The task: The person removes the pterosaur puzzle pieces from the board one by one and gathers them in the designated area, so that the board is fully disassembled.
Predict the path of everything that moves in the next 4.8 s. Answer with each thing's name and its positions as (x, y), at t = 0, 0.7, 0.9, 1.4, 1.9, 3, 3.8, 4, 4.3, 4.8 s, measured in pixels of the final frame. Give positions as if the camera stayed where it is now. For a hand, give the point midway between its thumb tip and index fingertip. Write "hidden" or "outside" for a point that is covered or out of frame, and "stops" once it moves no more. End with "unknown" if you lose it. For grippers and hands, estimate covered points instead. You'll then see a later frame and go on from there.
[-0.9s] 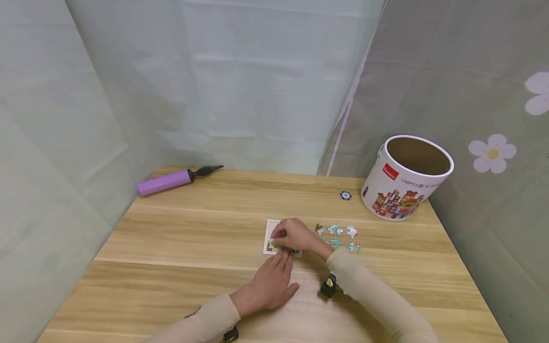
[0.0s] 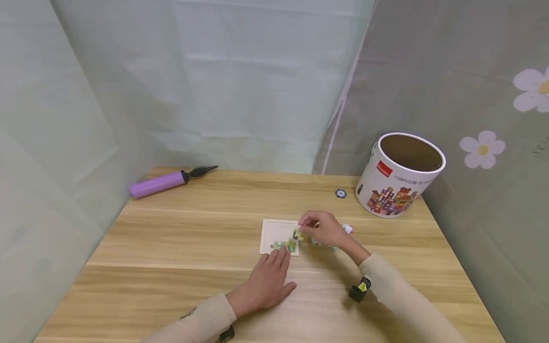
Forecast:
green puzzle piece with dark purple corner: (298, 235) (320, 252) (320, 256) stops
light green edge puzzle piece: (280, 246) (280, 246) (280, 246) (280, 246) (280, 246) (279, 246) (279, 247) (279, 247) (285, 242) (321, 244)
left hand: (283, 269) (283, 268) (283, 268) (283, 269) (284, 269) (290, 278) stops
right hand: (289, 229) (314, 246) (313, 251) (311, 253) (300, 242) (273, 238) (267, 245) (266, 244) (273, 236) (308, 238)

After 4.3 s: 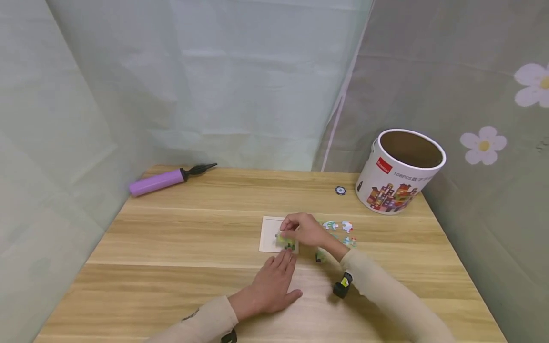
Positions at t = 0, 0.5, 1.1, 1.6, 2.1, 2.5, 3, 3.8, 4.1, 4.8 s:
light green edge puzzle piece: (284, 240) (320, 241) (334, 255) stops
left hand: (289, 275) (289, 275) (290, 275) (288, 273) (268, 265) stops
right hand: (272, 234) (307, 236) (326, 250) (325, 255) (323, 248) (302, 241) (281, 240) (280, 242) (280, 242) (288, 236)

